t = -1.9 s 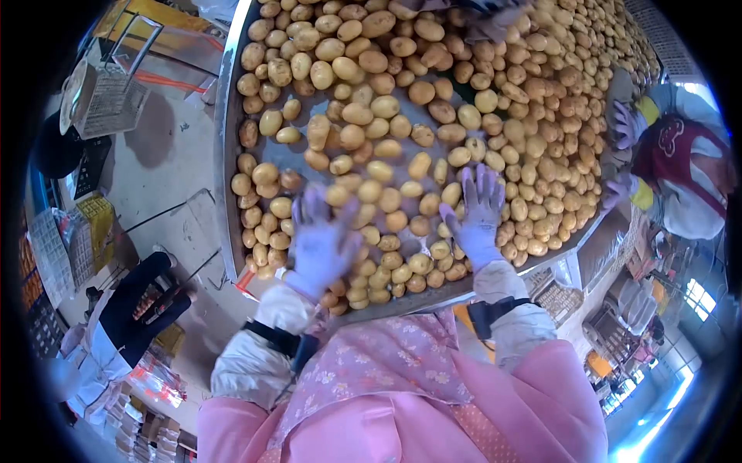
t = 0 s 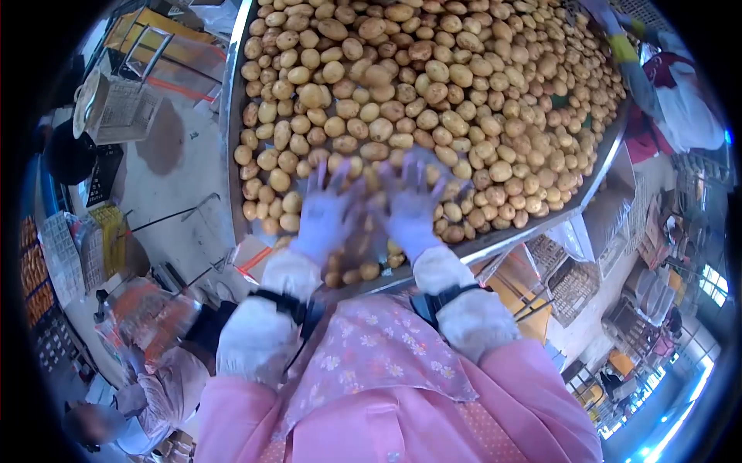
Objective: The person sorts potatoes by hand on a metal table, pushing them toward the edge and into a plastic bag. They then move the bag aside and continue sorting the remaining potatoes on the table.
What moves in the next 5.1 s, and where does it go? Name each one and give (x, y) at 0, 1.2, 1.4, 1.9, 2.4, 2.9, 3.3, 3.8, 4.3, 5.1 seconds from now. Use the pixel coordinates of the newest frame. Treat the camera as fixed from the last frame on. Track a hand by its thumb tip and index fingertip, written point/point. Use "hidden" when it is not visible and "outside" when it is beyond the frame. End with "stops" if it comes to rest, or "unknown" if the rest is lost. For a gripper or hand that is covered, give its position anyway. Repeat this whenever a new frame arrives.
loose yellow potatoes: (365, 203) (354, 209) (375, 192) (335, 162) (365, 204) (374, 197) (395, 214) (372, 213) (358, 224) (371, 217)
left hand: (349, 206)/(354, 183) (326, 234)/(330, 214) (343, 202)/(349, 178) (296, 130)/(285, 101) (322, 180)/(323, 162) (387, 247)/(393, 221) (361, 217)/(367, 202) (364, 281)/(379, 259) (291, 250)/(290, 226) (390, 275)/(399, 247)
right hand: (387, 204)/(394, 175) (569, 260)/(583, 253) (421, 196)/(435, 169) (357, 154)/(367, 128) (423, 217)/(422, 198) (470, 258)/(472, 241) (464, 218)/(471, 196) (476, 239)/(473, 231) (448, 211)/(445, 186) (448, 289)/(448, 262)

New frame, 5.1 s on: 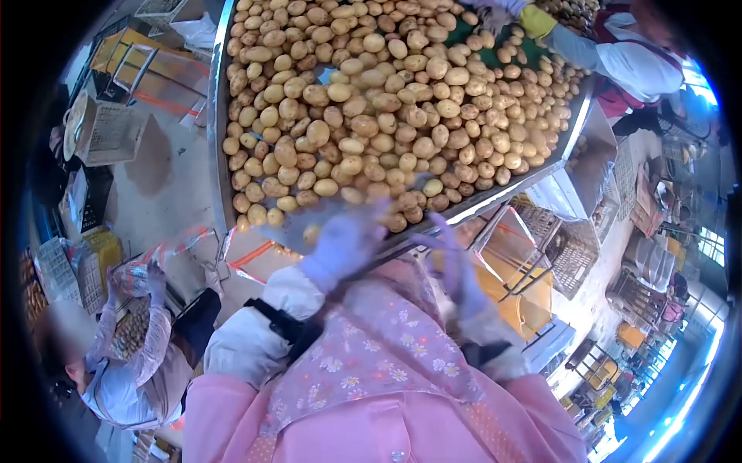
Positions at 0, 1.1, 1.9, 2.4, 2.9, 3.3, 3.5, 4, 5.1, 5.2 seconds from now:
loose yellow potatoes: (354, 179) (280, 132) (321, 164) (335, 162) (334, 145) (364, 164) (371, 164) (323, 135) (317, 118) (338, 136)
small brownish potato: hidden hidden hidden hidden hidden (348, 184) (340, 188) (418, 222) hidden hidden
left hand: (378, 235)/(384, 205) (264, 163)/(256, 143) (274, 173)/(269, 150) (342, 227)/(353, 206) (312, 137)/(312, 115) (353, 187)/(361, 168) (348, 203)/(353, 188) (408, 225)/(411, 191) (300, 137)/(289, 110) (326, 176)/(321, 145)
right hand: (439, 244)/(435, 218) (292, 161)/(286, 127) (328, 104)/(339, 69) (380, 191)/(379, 163) (356, 160)/(348, 150) (507, 238)/(514, 222) (430, 204)/(426, 183) (433, 203)/(423, 195) (363, 185)/(350, 156) (397, 194)/(388, 168)

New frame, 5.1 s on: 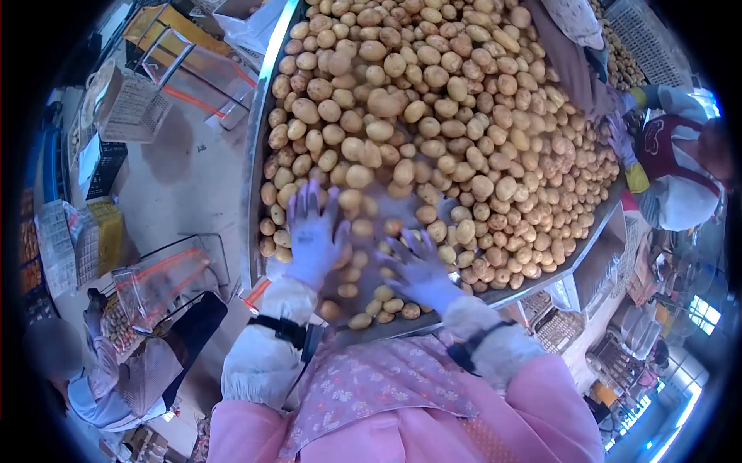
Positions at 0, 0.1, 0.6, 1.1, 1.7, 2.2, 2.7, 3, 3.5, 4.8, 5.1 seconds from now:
loose yellow potatoes: (365, 214) (381, 234) (385, 257) (388, 264) (405, 286) (394, 280) (396, 280) (379, 279) (385, 270) (394, 261) (412, 259)
left hand: (342, 223)/(335, 191) (361, 266)/(362, 236) (324, 271)/(325, 247) (345, 232)/(358, 207) (379, 274)/(380, 248) (351, 308)/(360, 289) (336, 317)/(350, 299) (317, 289)/(320, 267) (353, 253)/(360, 232) (374, 303)/(388, 289) (396, 257)/(403, 241)
right hand: (392, 276)/(386, 247) (422, 289)/(419, 262) (421, 222)/(429, 192) (378, 302)/(369, 290) (446, 307)/(448, 290) (552, 346)/(565, 345) (460, 280)/(466, 263) (428, 290)/(427, 278) (501, 298)/(518, 278) (546, 321)/(561, 314) (482, 282)/(488, 265)

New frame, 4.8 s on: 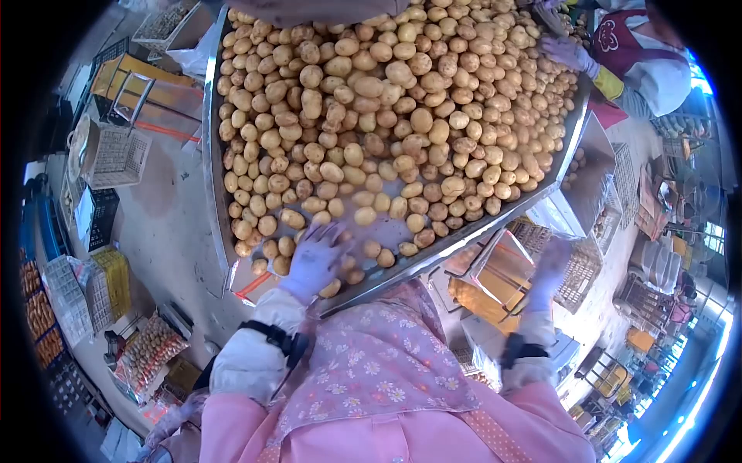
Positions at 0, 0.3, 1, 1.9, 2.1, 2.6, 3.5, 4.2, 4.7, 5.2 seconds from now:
loose yellow potatoes: (342, 203) (364, 200) (327, 210) (335, 235) (315, 225) (289, 198) (310, 211) (342, 219) (314, 226) (333, 218)
left hand: (341, 257)/(351, 239) (355, 208)/(358, 191) (295, 218)/(291, 203) (319, 271)/(305, 244) (307, 292)/(303, 266) (270, 199)/(254, 174) (294, 242)/(295, 219) (327, 263)/(328, 240) (299, 270)/(297, 250) (320, 264)/(310, 234)
right hand: (545, 249)/(560, 239) (448, 210)/(448, 189) (366, 200)/(362, 189) (406, 253)/(404, 232) (309, 255)/(290, 235) (288, 178)/(286, 147) (312, 187)/(315, 151) (519, 271)/(528, 254) (346, 237)/(330, 212) (384, 246)/(372, 214)

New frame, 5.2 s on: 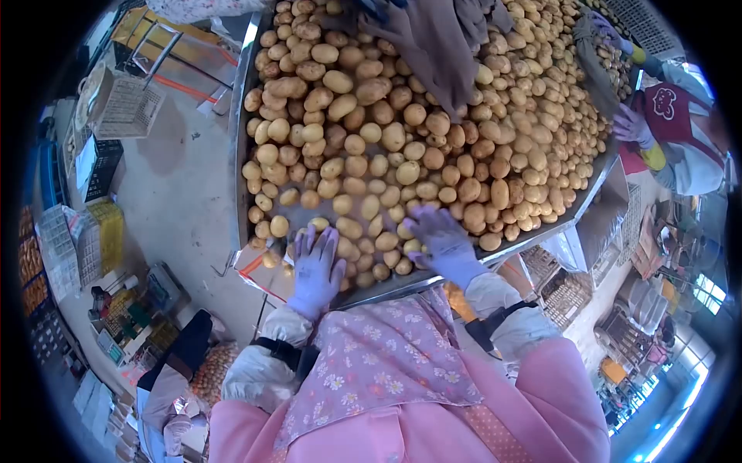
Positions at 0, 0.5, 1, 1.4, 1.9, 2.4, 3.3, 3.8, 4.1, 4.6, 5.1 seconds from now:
loose yellow potatoes: (365, 220) (348, 222) (362, 221) (356, 222) (377, 218) (377, 226) (373, 207) (336, 200) (354, 224) (344, 237) (352, 263)
left hand: (341, 262)/(336, 231) (295, 244)/(291, 220) (350, 269)/(354, 245) (325, 221)/(328, 204) (401, 273)/(408, 248) (351, 244)/(361, 223) (331, 208)/(332, 193) (277, 204)/(268, 202) (310, 224)/(308, 206) (290, 257)/(287, 241) (329, 255)/(333, 238)
right hand: (407, 254)/(402, 220) (363, 191)/(374, 152) (389, 253)/(391, 221) (380, 193)/(381, 178) (427, 263)/(420, 246) (405, 249)/(398, 231) (462, 265)/(466, 244) (350, 198)/(369, 144) (399, 260)/(393, 221) (377, 216)/(371, 185) (372, 266)/(372, 239)

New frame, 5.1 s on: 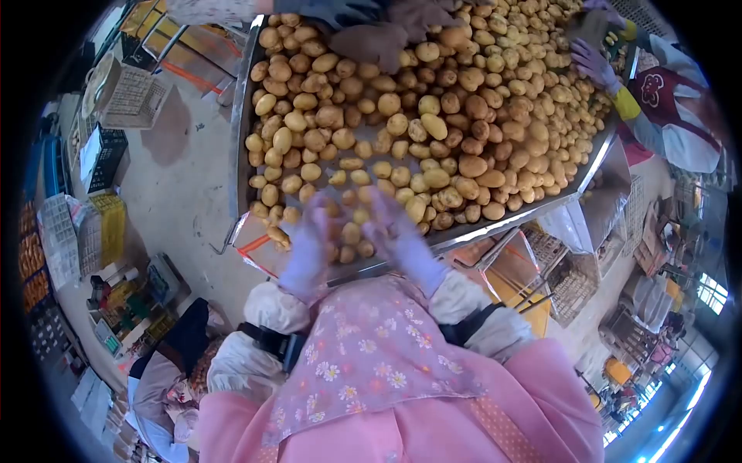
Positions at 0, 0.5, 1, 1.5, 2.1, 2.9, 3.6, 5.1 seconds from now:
loose yellow potatoes: (350, 214) (345, 186) (361, 198) (415, 183) (415, 183) (306, 153) (300, 175) (307, 193)
yellow potato: hidden hidden (322, 188) (631, 216) (522, 279) hidden hidden hidden
left hand: (327, 215)/(332, 201) (342, 215)/(343, 197) (328, 201)/(331, 194) (600, 261)/(629, 222) (506, 290)/(518, 258) (318, 217)/(317, 191) (300, 215)/(292, 189) (293, 238)/(292, 215)
right hand: (372, 227)/(372, 200) (351, 197)/(344, 184) (352, 238)/(351, 226) (351, 238)/(347, 228) (529, 298)/(538, 291) (335, 192)/(325, 161) (331, 215)/(332, 175) (369, 215)/(362, 177)

